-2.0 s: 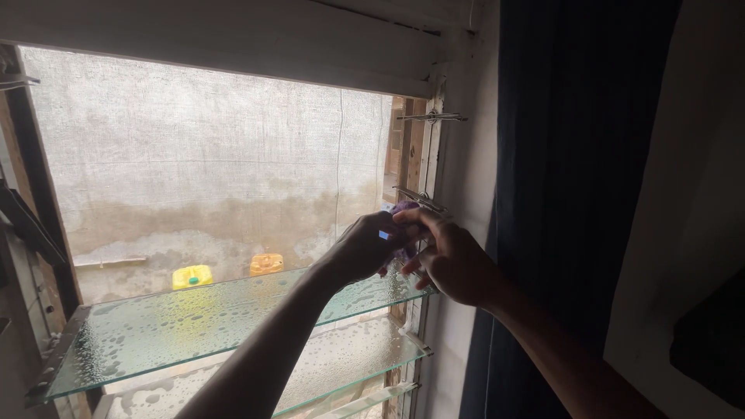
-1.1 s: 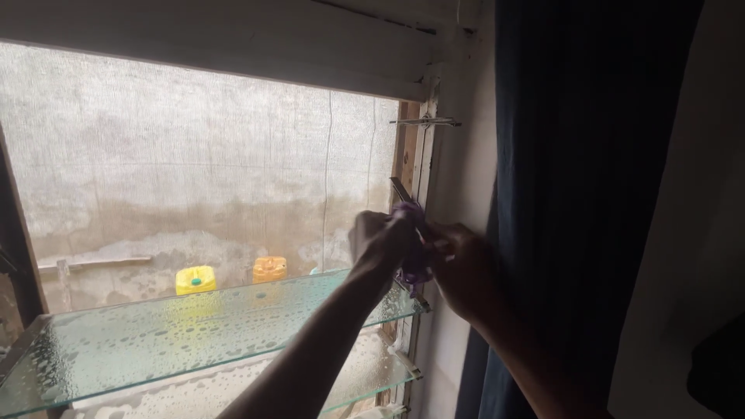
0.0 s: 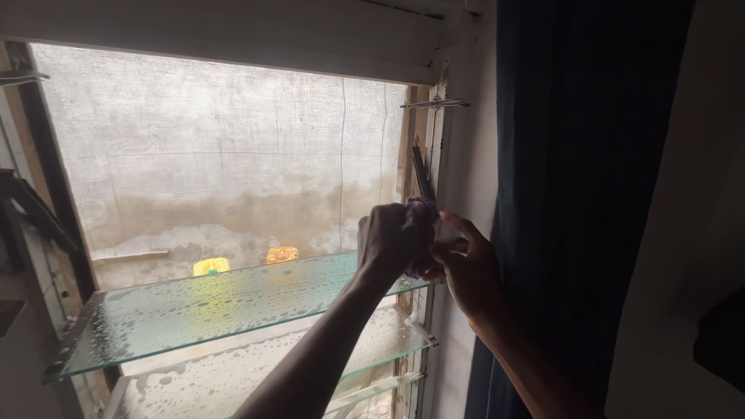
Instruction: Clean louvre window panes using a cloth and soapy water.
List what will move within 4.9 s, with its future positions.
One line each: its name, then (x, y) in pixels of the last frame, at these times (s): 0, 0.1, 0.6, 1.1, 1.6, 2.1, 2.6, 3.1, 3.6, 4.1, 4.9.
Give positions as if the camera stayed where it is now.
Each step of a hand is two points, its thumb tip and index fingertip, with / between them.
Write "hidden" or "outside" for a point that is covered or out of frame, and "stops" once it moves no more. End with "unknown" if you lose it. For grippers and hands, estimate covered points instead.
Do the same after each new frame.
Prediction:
purple cloth: (421, 233) (419, 236) (371, 275) (223, 334) outside (16, 226) (5, 226) (6, 239) outside (51, 289) outside
metal louvre blade clip: (44, 218) (44, 218) (44, 218) (44, 218) (1, 226) outside outside outside outside outside outside
left hand: (416, 204)/(421, 229) (416, 211)/(419, 237) (320, 257)/(334, 247) (203, 350)/(200, 332) outside outside outside outside outside outside outside
right hand: (434, 247)/(447, 219) (420, 249)/(429, 220) (399, 269)/(389, 253) (229, 326)/(196, 304) outside outside/(5, 235) outside/(11, 236) outside/(17, 228) outside/(1, 228) (46, 259)/(67, 255) outside

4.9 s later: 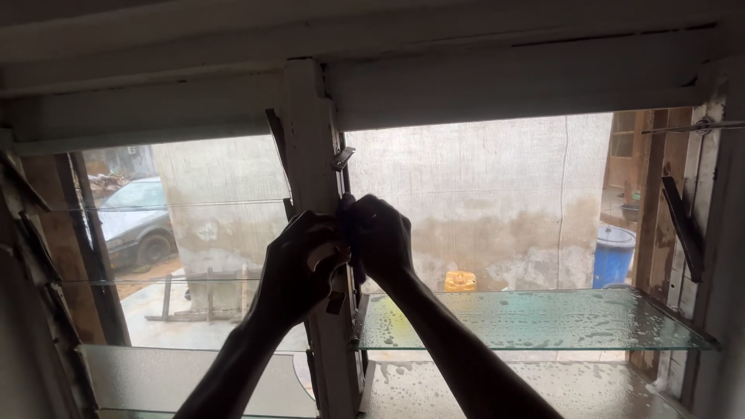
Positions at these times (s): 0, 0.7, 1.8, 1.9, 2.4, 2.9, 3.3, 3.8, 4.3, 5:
purple cloth: (349, 230) (372, 264) outside outside outside outside outside outside outside outside
metal louvre blade clip: (348, 242) (340, 255) hidden hidden hidden hidden hidden hidden hidden hidden
left hand: (345, 257)/(343, 240) (364, 287)/(352, 251) outside outside outside outside outside outside outside outside
right hand: (346, 213)/(347, 214) (370, 247)/(359, 239) outside outside outside outside outside outside outside outside

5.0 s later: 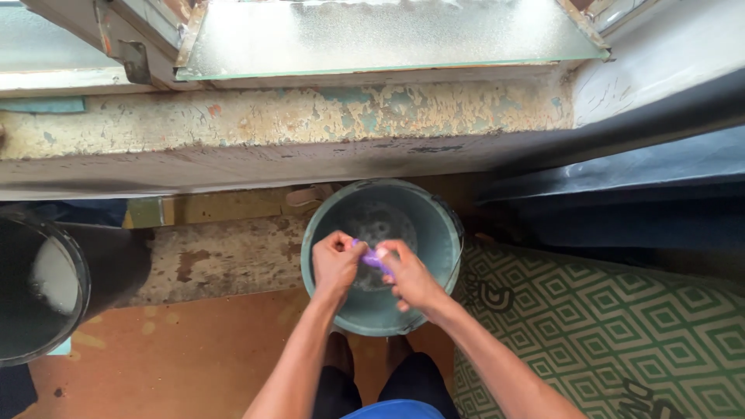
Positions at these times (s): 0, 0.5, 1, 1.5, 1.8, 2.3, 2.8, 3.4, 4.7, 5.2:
purple cloth: (372, 257) (395, 250) (379, 261) (398, 260) (393, 271) (376, 263) (398, 275) (408, 290) (375, 263) (369, 238)
left hand: (364, 245)/(354, 251) (385, 242)/(393, 235) (378, 245)/(379, 254) (389, 265)/(399, 244) (381, 261)/(390, 250) (377, 248)/(380, 256) (381, 299)/(404, 243) (395, 267)/(390, 264) (372, 270)/(371, 268) (362, 257)/(362, 250)
right hand: (382, 252)/(378, 252) (401, 240)/(391, 253) (377, 276)/(380, 245) (396, 244)/(398, 267) (388, 256)/(399, 276) (378, 258)/(379, 263) (389, 253)/(396, 272) (411, 284)/(395, 300) (375, 269)/(371, 251) (378, 234)/(376, 251)

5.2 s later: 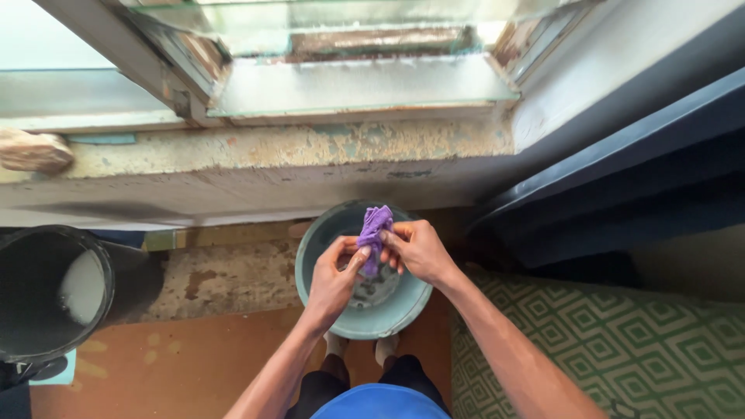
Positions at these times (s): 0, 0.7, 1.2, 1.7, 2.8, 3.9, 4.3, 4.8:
purple cloth: (374, 237) (392, 246) (386, 262) (377, 279) (378, 212) hidden hidden hidden
left hand: (367, 252)/(368, 248) (395, 253)/(385, 246) (396, 266)/(369, 277) (344, 235)/(350, 239) (330, 215)/(329, 195) unknown
right hand: (381, 234)/(380, 250) (414, 240)/(397, 198) (414, 268)/(394, 265) (400, 268)/(376, 273) (432, 178)/(418, 156) unknown

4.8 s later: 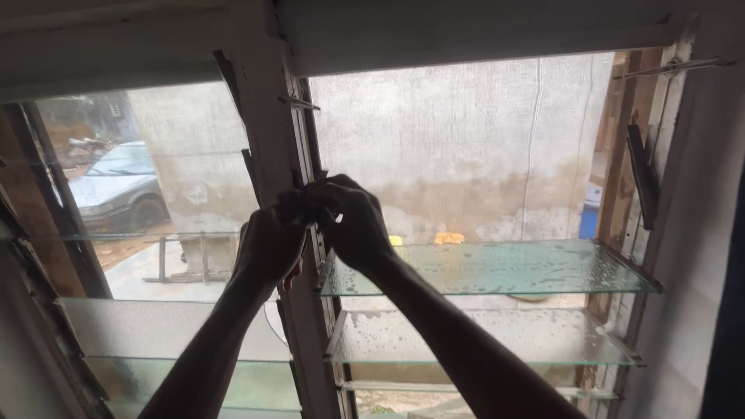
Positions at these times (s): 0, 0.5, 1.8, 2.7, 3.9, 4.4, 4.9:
purple cloth: (298, 207) (306, 199) (310, 204) (307, 229) (329, 267) (374, 276) (364, 298)
metal louvre blade clip: (314, 192) (306, 212) (301, 184) (304, 179) (313, 197) stops
left hand: (311, 209)/(312, 229) (305, 210)/(308, 235) (305, 158)/(298, 160) (303, 170)/(302, 149) (290, 209)/(296, 196) (295, 260)/(304, 250) (320, 284)/(320, 322)
right hand: (311, 205)/(302, 197) (294, 190)/(295, 193) (303, 198)/(308, 201) (311, 248)/(303, 213) (338, 246)/(328, 250) (387, 235)/(392, 215) (317, 283)/(313, 251)

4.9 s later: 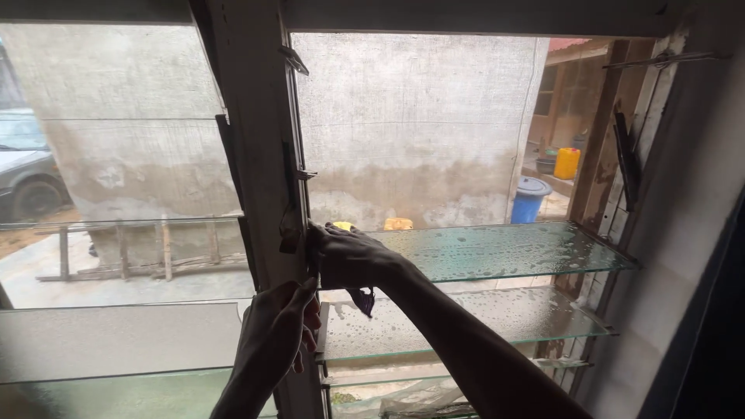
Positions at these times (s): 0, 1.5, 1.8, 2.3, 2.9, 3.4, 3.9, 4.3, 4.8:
purple cloth: (353, 285) (357, 291) (389, 269) (568, 259) (495, 259) (328, 263) (372, 243) (394, 233) (443, 270)
left hand: (315, 273)/(316, 316) (310, 289)/(323, 312) (308, 288)/(319, 311) (306, 281)/(320, 306) (309, 285)/(324, 314) (286, 287)/(303, 301) (295, 294)/(299, 322) (360, 282)/(347, 309) (367, 317)/(360, 339)
right hand: (302, 272)/(293, 235) (341, 282)/(321, 259) (366, 285)/(369, 260) (541, 230)/(577, 209) (454, 279)/(473, 239) (326, 299)/(300, 267) (390, 215)/(381, 196) (377, 246)/(374, 228) (439, 275)/(429, 288)

